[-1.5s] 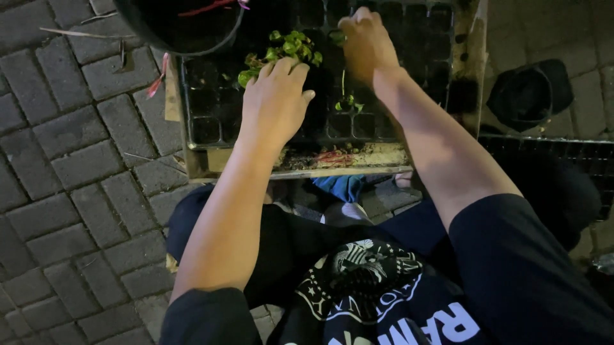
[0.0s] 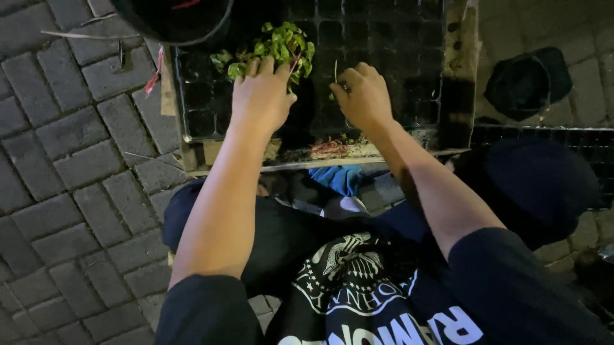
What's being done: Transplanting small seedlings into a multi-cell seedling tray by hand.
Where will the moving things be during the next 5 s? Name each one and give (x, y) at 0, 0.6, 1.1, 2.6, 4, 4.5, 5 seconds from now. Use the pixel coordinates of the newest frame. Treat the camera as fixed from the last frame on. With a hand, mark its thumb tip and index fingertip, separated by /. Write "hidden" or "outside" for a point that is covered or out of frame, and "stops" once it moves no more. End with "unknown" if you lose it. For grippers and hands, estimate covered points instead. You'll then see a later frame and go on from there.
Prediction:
small seedling with pale stem: (336, 90) (300, 61) hidden hidden hidden hidden hidden
left hand: (288, 98)/(282, 65) (265, 86)/(255, 57) (271, 93)/(260, 66) (286, 97)/(282, 70) (324, 126)/(323, 110) (334, 122)/(334, 106) (336, 120)/(333, 104)
right hand: (337, 88)/(343, 83) (304, 73)/(307, 67) (350, 101)/(352, 104) (356, 92)/(353, 84) (386, 85)/(399, 62) (395, 59)/(419, 37) (327, 86)/(338, 55)

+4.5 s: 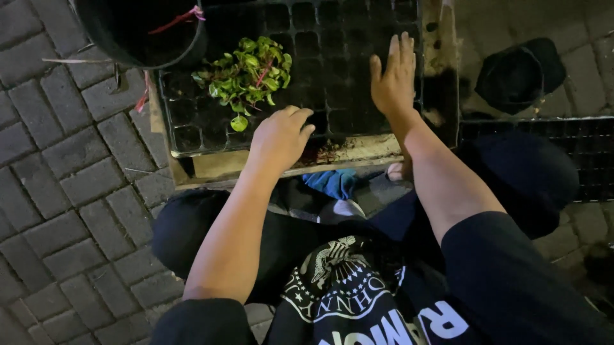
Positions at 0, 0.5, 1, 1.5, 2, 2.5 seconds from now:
right hand: (373, 60)/(395, 36) (303, 92)/(312, 60) (310, 98)/(315, 62) (313, 77)/(326, 41) (329, 37)/(350, 6) (329, 92)/(339, 57)

